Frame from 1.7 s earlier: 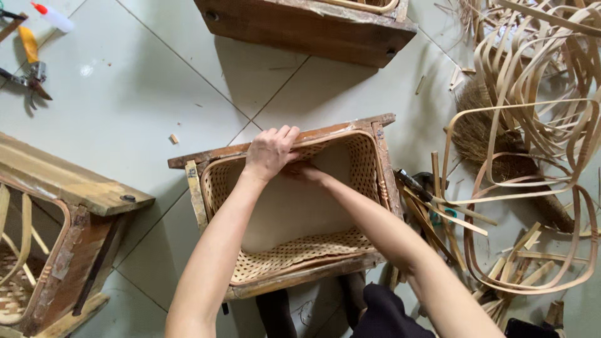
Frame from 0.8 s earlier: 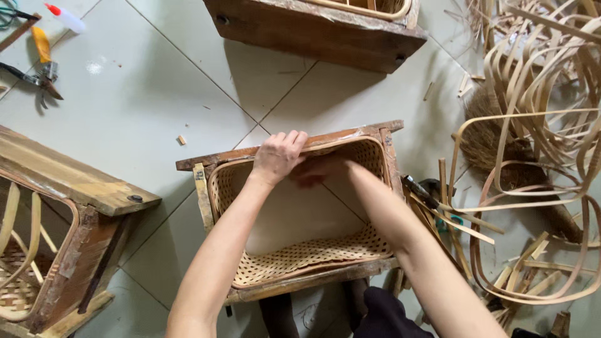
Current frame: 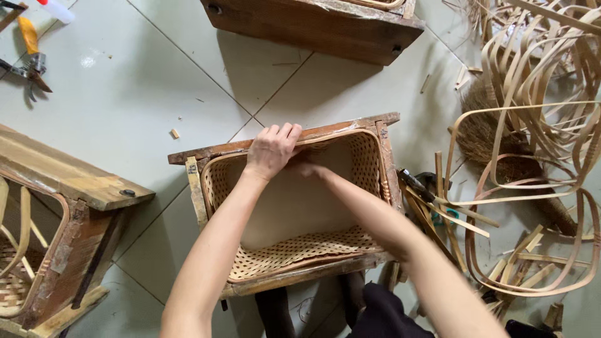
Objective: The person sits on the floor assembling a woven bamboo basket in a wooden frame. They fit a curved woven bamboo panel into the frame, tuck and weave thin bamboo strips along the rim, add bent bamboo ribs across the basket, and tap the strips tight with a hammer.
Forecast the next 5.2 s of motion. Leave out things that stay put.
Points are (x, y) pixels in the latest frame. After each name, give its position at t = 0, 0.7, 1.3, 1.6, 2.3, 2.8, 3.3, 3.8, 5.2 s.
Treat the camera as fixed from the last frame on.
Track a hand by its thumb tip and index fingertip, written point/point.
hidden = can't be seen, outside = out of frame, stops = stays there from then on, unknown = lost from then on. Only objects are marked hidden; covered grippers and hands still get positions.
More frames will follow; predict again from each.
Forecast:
left hand: (296, 144)/(295, 127) (310, 259)/(305, 239) (308, 247)/(315, 244) (309, 248)/(313, 247) (333, 244)/(329, 242) (304, 169)/(309, 157) (291, 183)/(290, 184) (302, 180)/(296, 175) (316, 157)/(295, 126)
right hand: (265, 167)/(269, 165) (321, 258)/(318, 249) (385, 248)/(380, 231) (386, 252)/(384, 241) (385, 253)/(385, 243) (376, 231)/(355, 218) (369, 152)/(380, 152) (373, 149)/(380, 151) (370, 164)/(383, 126)

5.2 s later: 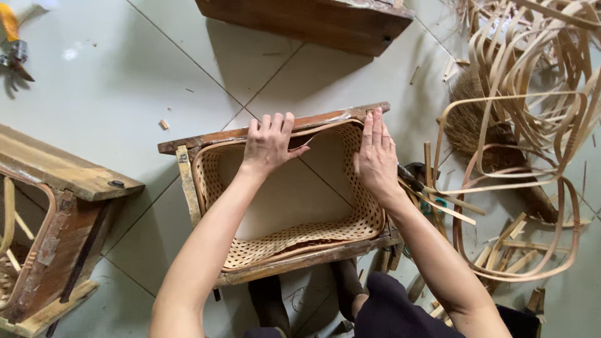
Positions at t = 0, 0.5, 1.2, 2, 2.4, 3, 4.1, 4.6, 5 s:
rectangular bamboo hoop: (512, 143) (512, 143) (512, 143) (512, 143) (512, 143) (556, 150) (304, 175) (292, 183) (290, 180)
left hand: (307, 146)/(286, 115) (306, 142)/(286, 118) (301, 141)/(286, 120) (287, 134)/(285, 123) (303, 170)/(294, 126) (309, 246)/(312, 197) (324, 223)/(333, 220) (320, 230)/(326, 225) (313, 228)/(318, 221)
right hand: (360, 153)/(373, 115) (289, 184)/(278, 170) (263, 201)/(263, 196) (260, 153)/(254, 141) (383, 158)/(383, 138) (472, 179)/(472, 171) (354, 129)/(349, 120) (312, 132)/(315, 129) (339, 124)/(349, 123)

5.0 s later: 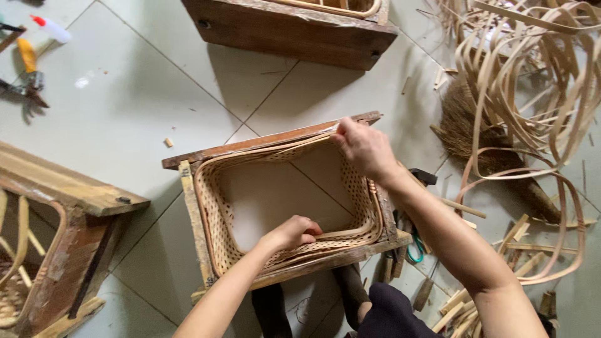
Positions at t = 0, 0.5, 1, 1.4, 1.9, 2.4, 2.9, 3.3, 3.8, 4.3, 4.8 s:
rectangular bamboo hoop: (289, 192) (284, 203) (278, 201) (280, 203) (286, 199) (288, 199) (289, 200) (291, 199) (283, 203) (284, 204) (290, 199)
left hand: (315, 240)/(320, 233) (294, 222)/(302, 212) (253, 182)/(247, 173) (264, 183)/(260, 177) (256, 168)/(258, 172) (248, 242)/(248, 238) (249, 238)/(245, 238) (268, 250)/(283, 248) (311, 262)/(314, 254) (302, 266)/(309, 253) (297, 208)/(298, 204)
right hand: (334, 136)/(344, 134) (349, 155)/(341, 142) (345, 188)/(349, 164) (344, 192)/(342, 171) (331, 200)/(333, 196) (304, 239)/(300, 237) (294, 221)/(293, 218) (311, 240)/(298, 244) (351, 234)/(356, 231) (364, 259)/(353, 246) (335, 195)/(326, 187)

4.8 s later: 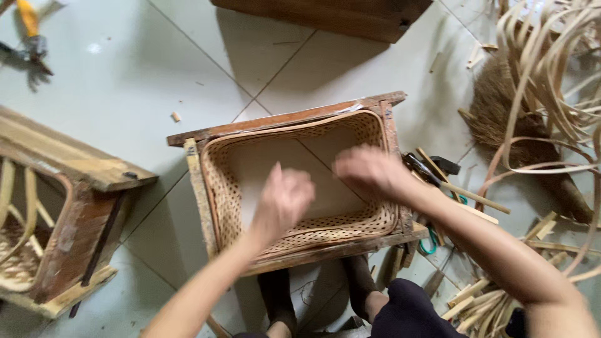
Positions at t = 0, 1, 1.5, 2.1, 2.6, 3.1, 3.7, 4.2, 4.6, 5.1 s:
rectangular bamboo hoop: (300, 184) (299, 190) (290, 192) (297, 188) stops
rectangular bamboo hoop: hidden hidden hidden outside (387, 153) (326, 167) (310, 161) (312, 166) (308, 172) (296, 170)
left hand: (308, 195)/(308, 191) (293, 131)/(294, 126) (286, 133)/(290, 116) (296, 185)/(297, 166) (278, 210)/(269, 179) (244, 245)/(247, 230) (265, 267)/(247, 240) (263, 267)/(249, 243) (259, 274)/(249, 251) (260, 274)/(248, 254)
right hand: (349, 183)/(339, 173) (318, 124)/(317, 123) (318, 126)/(317, 119) (520, 126)/(523, 116) (392, 235)/(372, 217) (328, 247)/(291, 228) (306, 242)/(283, 234) (303, 243)/(285, 238) (340, 172)/(329, 166) (382, 108)/(389, 111)

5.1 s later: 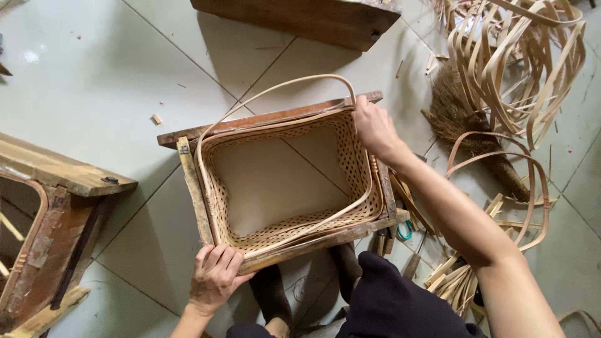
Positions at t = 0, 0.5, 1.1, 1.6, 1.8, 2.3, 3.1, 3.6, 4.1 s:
left hand: (252, 273)/(240, 253) (250, 277)/(236, 255) (235, 271)/(233, 258) (243, 265)/(235, 251) (252, 264)/(236, 248) (256, 249)/(241, 230) (258, 256)/(241, 236) (253, 259)/(239, 241) (252, 261)/(239, 243)
right hand: (358, 108)/(364, 111) (361, 139)/(369, 137) (377, 230)/(362, 202) (378, 227)/(362, 207) (378, 225)/(363, 204) (365, 211)/(355, 193) (366, 214)/(378, 212) (362, 217)/(375, 215) (400, 228)/(376, 202)

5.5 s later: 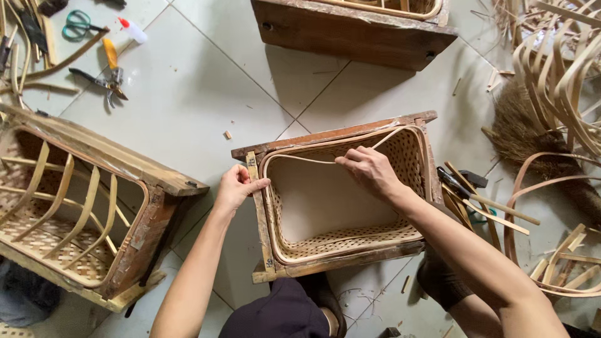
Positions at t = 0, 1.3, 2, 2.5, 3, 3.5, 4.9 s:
rectangular bamboo hoop: (346, 197) (336, 200) (337, 200) (337, 199) (334, 197) (329, 197) (325, 198)
left hand: (267, 181)/(247, 180) (337, 163)/(347, 146) (340, 161)/(345, 150) (341, 157)/(346, 149) (341, 155)/(343, 150) (346, 160)/(345, 155) (344, 173)/(341, 173)
right hand: (345, 165)/(338, 159) (379, 185)/(369, 168) (423, 209)/(433, 192) (434, 188)/(436, 183) (429, 189)/(437, 178) (422, 183)/(424, 180) (427, 185)/(430, 179)

